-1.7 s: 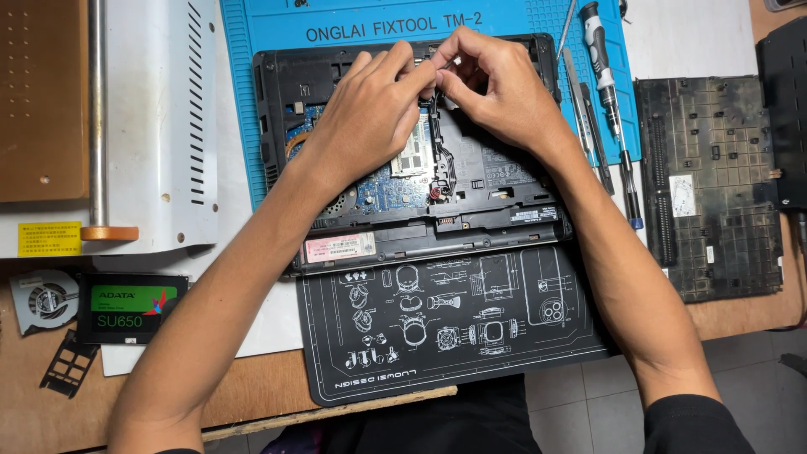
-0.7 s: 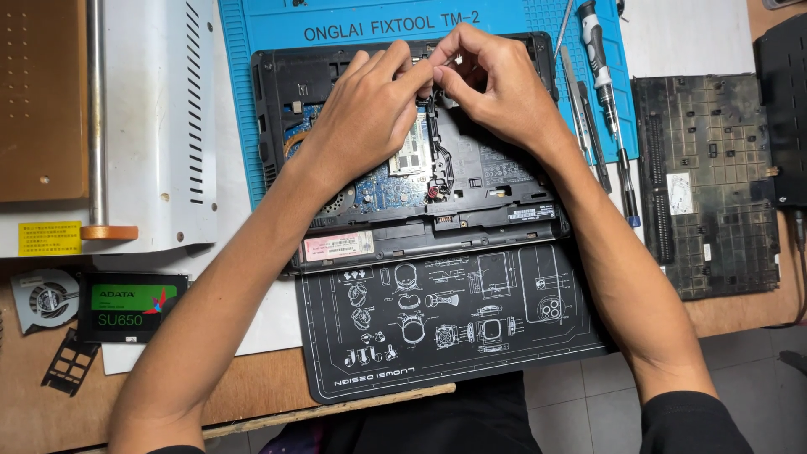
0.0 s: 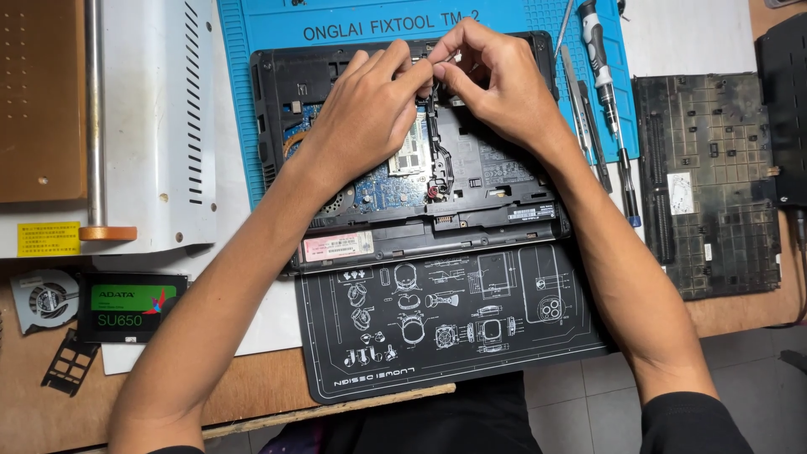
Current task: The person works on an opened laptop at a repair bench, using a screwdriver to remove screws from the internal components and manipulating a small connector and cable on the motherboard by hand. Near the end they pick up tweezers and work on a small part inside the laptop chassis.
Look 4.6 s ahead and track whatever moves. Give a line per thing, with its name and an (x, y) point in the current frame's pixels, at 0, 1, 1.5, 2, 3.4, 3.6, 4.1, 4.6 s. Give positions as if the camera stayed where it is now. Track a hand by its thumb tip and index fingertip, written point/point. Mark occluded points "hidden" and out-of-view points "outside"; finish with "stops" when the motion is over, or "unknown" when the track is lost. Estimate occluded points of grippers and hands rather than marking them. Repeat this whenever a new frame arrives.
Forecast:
thin black cable with small white connector: (435, 69) (436, 69) (434, 73) (432, 77) (434, 87) (430, 87) (426, 81) (426, 79)
left hand: (401, 93)/(416, 93) (397, 84)/(413, 83) (391, 82)/(409, 80) (401, 77)/(417, 99) (408, 89)/(431, 103) (410, 89)/(431, 103) (397, 74)/(423, 93) (399, 80)/(417, 94)
right hand: (435, 67)/(438, 66) (438, 66)/(441, 58) (435, 75)/(436, 65) (433, 76)/(430, 70) (436, 77)/(429, 81) (428, 84)/(427, 87) (427, 74)/(427, 75) (428, 72)/(433, 82)

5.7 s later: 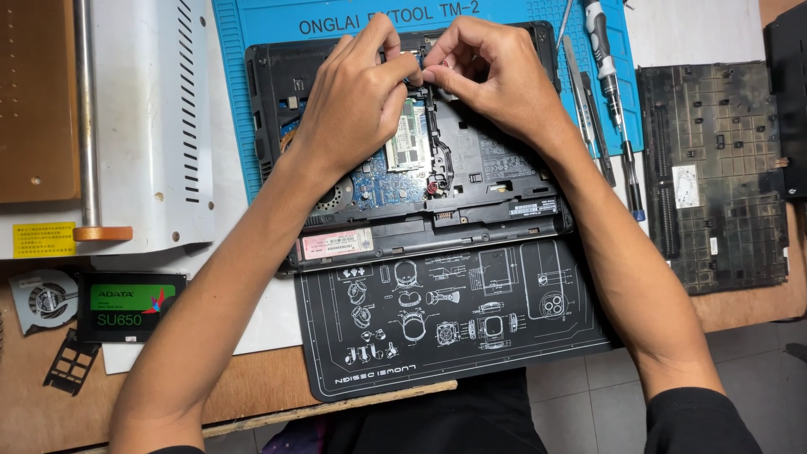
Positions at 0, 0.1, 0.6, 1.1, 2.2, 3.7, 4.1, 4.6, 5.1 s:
left hand: (391, 74)/(406, 81) (389, 74)/(405, 82) (396, 71)/(405, 83) (400, 75)/(405, 86) (398, 73)/(414, 84) (398, 75)/(419, 79) stops

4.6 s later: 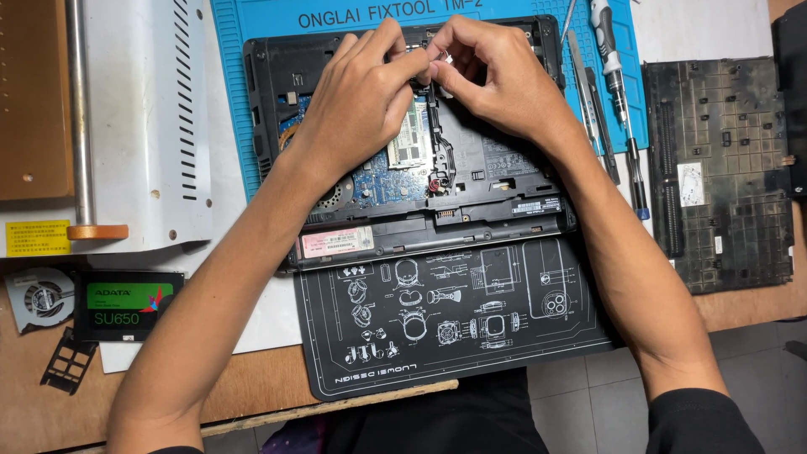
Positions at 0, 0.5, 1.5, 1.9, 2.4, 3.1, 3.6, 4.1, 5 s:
left hand: (395, 76)/(423, 67) (393, 79)/(419, 71) (393, 79)/(420, 68) (398, 79)/(421, 66) (398, 79)/(425, 62) (397, 80)/(411, 77) (373, 52)/(389, 54) (384, 64)/(402, 69) (390, 66)/(409, 69)
right hand: (426, 66)/(433, 65) (426, 63)/(432, 64) (428, 63)/(433, 65) (426, 62)/(433, 65) (427, 63)/(432, 65) (432, 59)/(440, 66) (433, 54)/(443, 63) (437, 47)/(444, 57) (433, 51)/(435, 25)

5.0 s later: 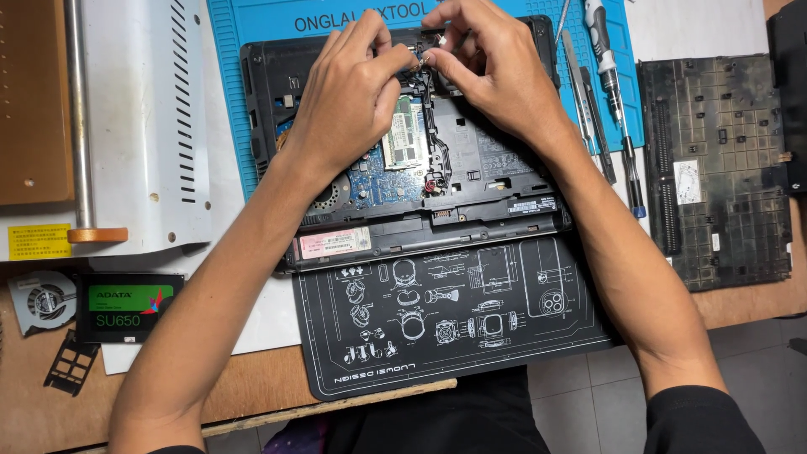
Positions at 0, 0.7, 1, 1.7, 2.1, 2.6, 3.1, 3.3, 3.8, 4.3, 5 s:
left hand: (385, 68)/(403, 71) (391, 78)/(425, 76) (394, 75)/(422, 61) (395, 77)/(419, 64) (393, 75)/(412, 67) (392, 75)/(406, 72) stops
right hand: (427, 53)/(428, 27) (423, 49)/(430, 49) (446, 40)/(433, 47) (462, 50)/(431, 62) stops

